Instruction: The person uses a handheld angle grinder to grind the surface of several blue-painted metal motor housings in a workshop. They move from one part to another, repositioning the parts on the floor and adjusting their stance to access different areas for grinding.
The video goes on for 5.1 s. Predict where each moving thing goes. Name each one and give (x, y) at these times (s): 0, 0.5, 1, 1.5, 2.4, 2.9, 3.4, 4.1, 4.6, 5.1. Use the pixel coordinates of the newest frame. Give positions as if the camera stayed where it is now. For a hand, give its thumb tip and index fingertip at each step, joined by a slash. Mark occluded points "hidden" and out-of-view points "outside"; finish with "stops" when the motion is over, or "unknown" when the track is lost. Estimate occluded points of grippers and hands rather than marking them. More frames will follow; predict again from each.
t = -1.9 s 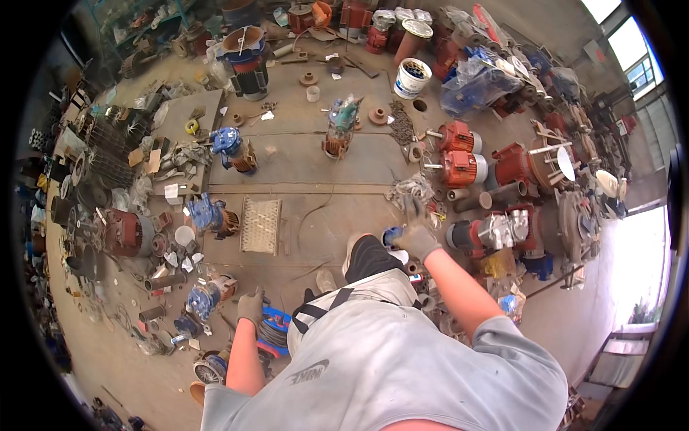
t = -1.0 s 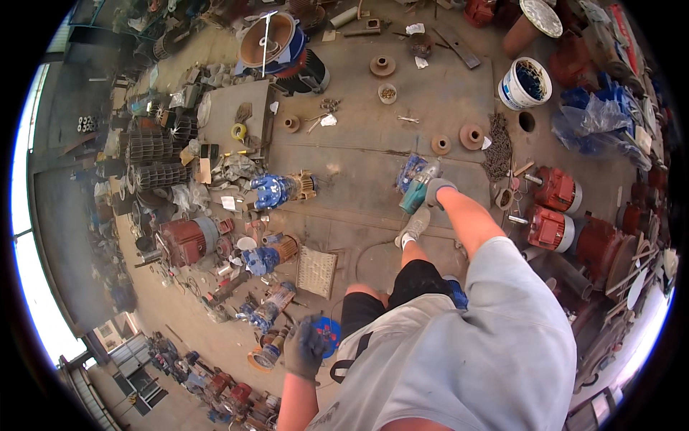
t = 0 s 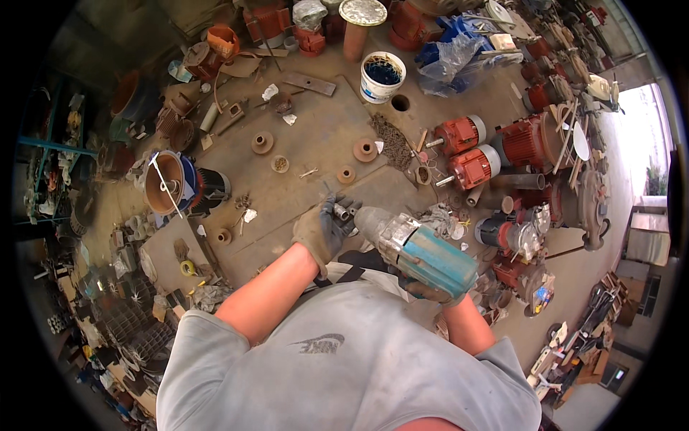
teal and silver corded power tool: (415, 249) (410, 252) (386, 262) (344, 234) (333, 224) (333, 227) (333, 225) (335, 223) (337, 220) (343, 227)
left hand: (329, 194)/(342, 195) (338, 206)/(349, 212) (338, 237)/(349, 240) (340, 220)/(347, 220) (337, 220)/(342, 217) (336, 220)/(342, 220) (337, 221)/(342, 219) (335, 220)/(341, 219) (326, 216)/(339, 215) (329, 223)/(336, 223)
right hand: (414, 271)/(407, 249) (427, 239)/(403, 240) (400, 263)/(390, 253) (367, 241)/(363, 233) (358, 227)/(356, 222) (357, 237)/(355, 225) (352, 231)/(349, 219) (350, 232)/(348, 219) (352, 234)/(351, 224) (352, 246)/(353, 235)

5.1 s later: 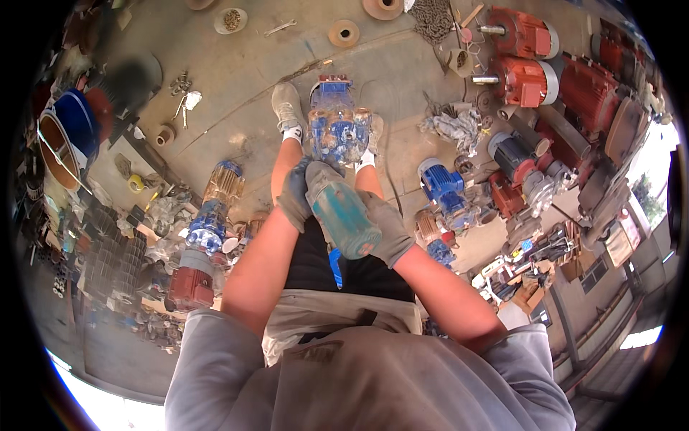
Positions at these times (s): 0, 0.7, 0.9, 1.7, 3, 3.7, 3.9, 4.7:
teal and silver corded power tool: (339, 209) (397, 215) (394, 215) (391, 212) (384, 193) (377, 236) (361, 235) (354, 235)
left hand: (308, 154)/(320, 157) (379, 149)/(388, 156) (374, 147)/(385, 155) (375, 144)/(381, 151) (369, 138)/(374, 141) (341, 175)/(353, 181) (329, 177)/(339, 182) (327, 175)/(330, 180)
right hand: (350, 227)/(353, 200) (395, 224)/(404, 205) (394, 221)/(401, 202) (406, 220)/(410, 193) (399, 202)/(404, 177) (394, 240)/(387, 214) (379, 237)/(372, 213) (376, 229)/(367, 207)

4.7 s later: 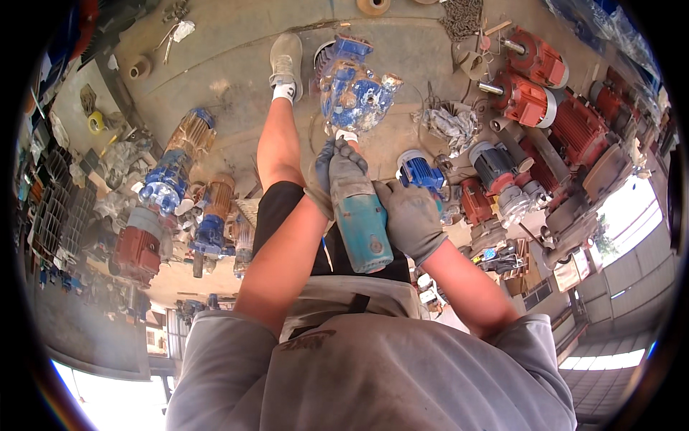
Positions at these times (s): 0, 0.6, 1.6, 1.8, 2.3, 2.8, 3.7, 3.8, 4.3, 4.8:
teal and silver corded power tool: (357, 213) (348, 211) (332, 204) (360, 207) (360, 207) (360, 214) (408, 176) (413, 174) (433, 154) (418, 160)
left hand: (333, 139)/(339, 145) (335, 135)/(339, 142) (326, 133)/(331, 139) (342, 135)/(349, 141) (338, 136)/(343, 145) (332, 147)/(339, 154) (385, 89)/(397, 100) (391, 87)/(402, 97) (388, 78)/(399, 83) (383, 79)/(397, 86)
right hand: (388, 211)/(382, 183) (373, 212)/(373, 188) (363, 204)/(361, 179) (365, 218)/(369, 194) (367, 218)/(370, 193) (359, 225)/(362, 202) (402, 184)/(404, 167) (409, 180)/(411, 164) (418, 176)/(424, 140) (419, 171)/(419, 148)

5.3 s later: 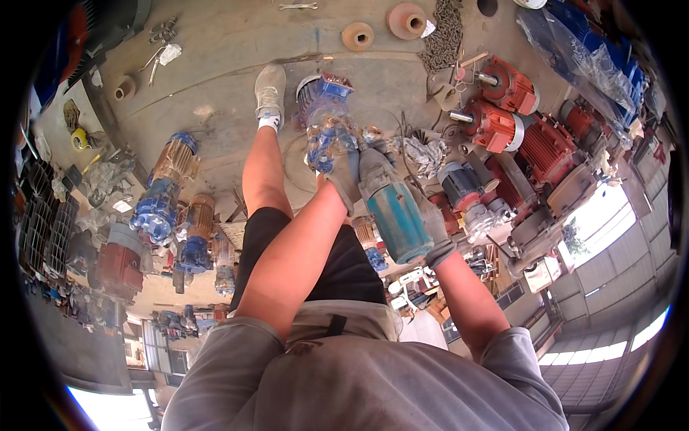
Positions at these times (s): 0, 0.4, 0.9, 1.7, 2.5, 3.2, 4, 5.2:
teal and silver corded power tool: (392, 207) (390, 205) (376, 202) (380, 247) (368, 245) (362, 242) (376, 226) (359, 287)
left hand: (356, 131)/(380, 140) (353, 129)/(383, 139) (355, 129)/(367, 142) (363, 167)/(370, 180) (350, 180)/(357, 192) (352, 177)/(354, 188) (356, 170)/(361, 173) (284, 263)/(301, 267)
right hand: (393, 212)/(402, 181) (405, 208)/(406, 178) (397, 209)/(397, 183) (386, 257)/(398, 228) (382, 249)/(383, 231) (377, 246)/(378, 224) (371, 244)/(364, 234) (360, 287)/(345, 281)

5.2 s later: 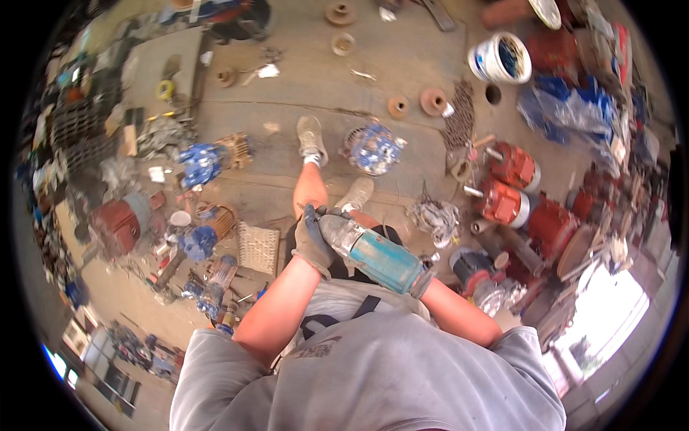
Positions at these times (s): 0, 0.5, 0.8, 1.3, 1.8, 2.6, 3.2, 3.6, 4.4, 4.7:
teal and silver corded power tool: (371, 252) (247, 242) (178, 244) (162, 159) (178, 121) (170, 135) (167, 141) (168, 138) (149, 162) (164, 178)
left hand: (309, 204)/(324, 208) (179, 227)/(190, 219) (149, 228)/(154, 223) (154, 186)/(152, 173) (185, 145)/(182, 135) (180, 152)/(174, 145) (179, 156)/(174, 149) (181, 155)/(175, 149) (174, 167)/(166, 165) (187, 189)/(178, 185)
right hand: (373, 250)/(358, 247) (246, 262)/(237, 246) (176, 247)/(172, 231) (167, 164)/(173, 155) (183, 120)/(185, 116) (172, 123)/(172, 120) (167, 132)/(169, 124) (169, 130)/(172, 120) (148, 149)/(151, 143) (164, 163)/(167, 157)

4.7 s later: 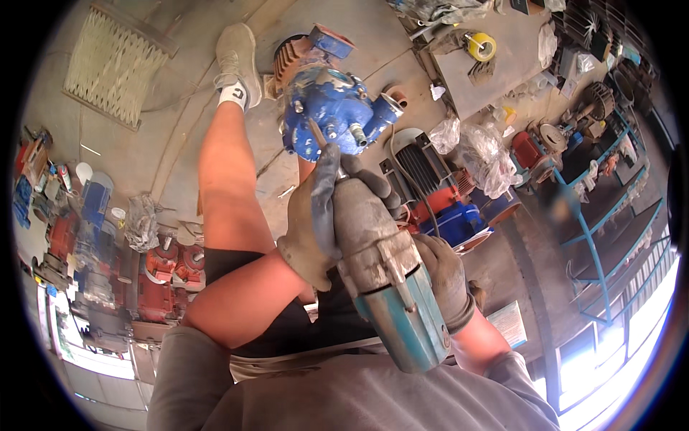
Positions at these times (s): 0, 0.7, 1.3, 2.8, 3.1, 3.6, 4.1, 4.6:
teal and silver corded power tool: (388, 275) (400, 254) (416, 243) (355, 257) (363, 256) (371, 297) (368, 276) (380, 270)
left hand: (326, 151)/(356, 166) (333, 128)/(353, 141) (337, 123)/(360, 137) (311, 120)/(325, 137) (314, 124)/(331, 143) (341, 184)/(356, 206) (346, 184)/(357, 198) (352, 178)/(364, 193)
right hand: (396, 286)/(405, 239) (392, 256)/(392, 228) (398, 265)/(401, 229) (405, 243)/(382, 192) (398, 255)/(388, 210) (376, 298)/(387, 264) (377, 278)/(382, 254) (385, 271)/(387, 248)

